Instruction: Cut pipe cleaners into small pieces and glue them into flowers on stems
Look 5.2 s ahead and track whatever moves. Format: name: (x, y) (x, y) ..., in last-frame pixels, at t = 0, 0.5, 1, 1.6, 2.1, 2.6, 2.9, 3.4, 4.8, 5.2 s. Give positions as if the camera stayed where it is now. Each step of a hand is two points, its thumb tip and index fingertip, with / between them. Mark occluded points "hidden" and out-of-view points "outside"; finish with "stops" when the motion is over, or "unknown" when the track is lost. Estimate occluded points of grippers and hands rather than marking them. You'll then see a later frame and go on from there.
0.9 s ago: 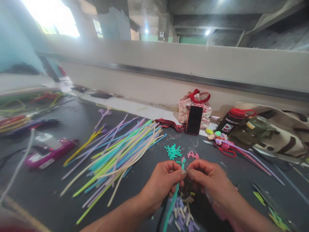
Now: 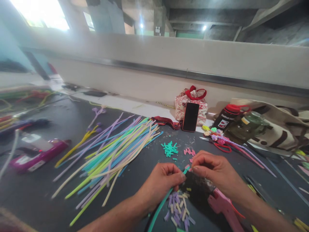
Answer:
teal pipe cleaner stem with pink bud: (168, 196) (168, 196) (167, 196) (167, 193) (167, 193) (166, 195) (165, 195) (164, 196) (173, 189) (178, 185)
small pink pipe cleaner piece: (189, 168) (189, 166) (188, 166) (188, 164) (191, 167) (192, 173) (192, 173) (191, 169) (192, 173) (193, 174)
left hand: (188, 178)/(183, 183) (186, 179)/(183, 183) (187, 178)/(183, 183) (185, 174)/(183, 180) (181, 176)/(182, 185) (184, 180)/(183, 190) (184, 178)/(183, 188) (184, 177)/(184, 187) (186, 181)/(186, 187) (185, 183)/(183, 188)
right hand: (193, 168)/(195, 174) (192, 168)/(193, 173) (192, 167)/(192, 173) (204, 158)/(200, 165) (193, 174)/(186, 161) (194, 181)/(186, 176) (194, 180)/(187, 179) (196, 178)/(186, 164) (195, 185)/(186, 170) (194, 183)/(191, 179)

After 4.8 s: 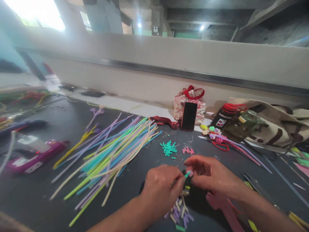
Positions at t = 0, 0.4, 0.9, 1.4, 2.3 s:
teal pipe cleaner stem with pink bud: (172, 187) (177, 183) (176, 180) (167, 184) (163, 194)
small pink pipe cleaner piece: (190, 171) (191, 172) (190, 169) (182, 159) (189, 173)
left hand: (184, 179)/(185, 185) (184, 181)/(182, 186) (182, 178)/(183, 183) (178, 171)/(180, 175) (181, 181)/(183, 186)
right hand: (194, 183)/(184, 168) (192, 180)/(190, 176) (194, 185)/(185, 165) (189, 161)/(192, 168) (188, 180)/(185, 177)

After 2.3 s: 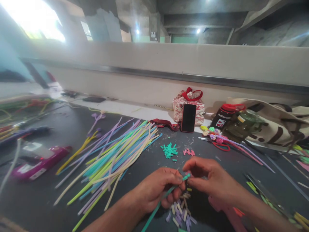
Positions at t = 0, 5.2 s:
small pink pipe cleaner piece: (189, 174) (183, 160)
left hand: (181, 182)/(183, 188) (182, 170)/(178, 176)

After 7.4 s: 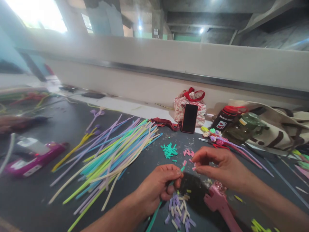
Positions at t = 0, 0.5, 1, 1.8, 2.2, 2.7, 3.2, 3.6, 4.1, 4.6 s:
teal pipe cleaner stem with pink bud: (164, 197) (163, 199) (164, 198) (164, 199) (164, 199) (165, 198) (166, 200) (167, 200) (179, 181) (179, 182)
small pink pipe cleaner piece: (194, 168) (190, 169) (189, 168) (189, 169) (189, 169) (194, 176) (194, 178) (194, 179) (193, 173) (193, 174)
left hand: (181, 175)/(179, 179) (184, 178)/(180, 182) (185, 177)/(182, 183) (187, 180)/(182, 183) (187, 180)/(182, 183) (188, 181)/(184, 185) (190, 185)/(184, 187) (189, 184)/(183, 187) (187, 179)/(184, 184) (184, 179)/(186, 183)
right hand: (197, 168)/(194, 165) (196, 169)/(189, 163) (195, 169)/(188, 162) (193, 170)/(188, 165) (194, 169)/(187, 166) (204, 181)/(191, 164) (193, 184)/(188, 182) (193, 184)/(189, 183) (200, 186)/(188, 168) (193, 180)/(190, 180)

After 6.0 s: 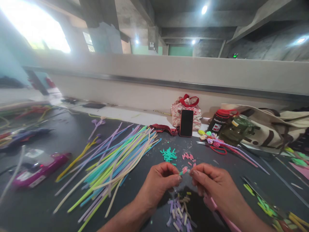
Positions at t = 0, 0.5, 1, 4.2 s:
teal pipe cleaner stem with pink bud: (174, 180) (174, 180) (175, 181) (164, 198)
pink hot glue gun: (218, 211) (218, 211) (218, 211) (226, 200)
right hand: (191, 172)/(191, 182) (189, 169)/(189, 180) (192, 166)/(194, 182) (195, 185)/(191, 177)

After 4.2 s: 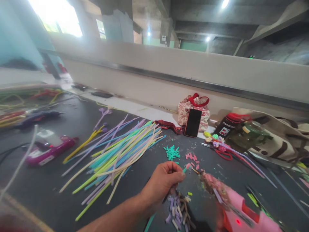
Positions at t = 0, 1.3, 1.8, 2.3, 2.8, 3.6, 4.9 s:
teal pipe cleaner stem with pink bud: (167, 195) (167, 193) (167, 194) (166, 193) (167, 190) (168, 187) (164, 192)
pink hot glue gun: (233, 208) hidden (233, 208) (225, 209) (219, 210) stops
left hand: (186, 176)/(181, 176) (186, 176)/(181, 176) (187, 177)/(181, 176) (183, 173)/(179, 176) stops

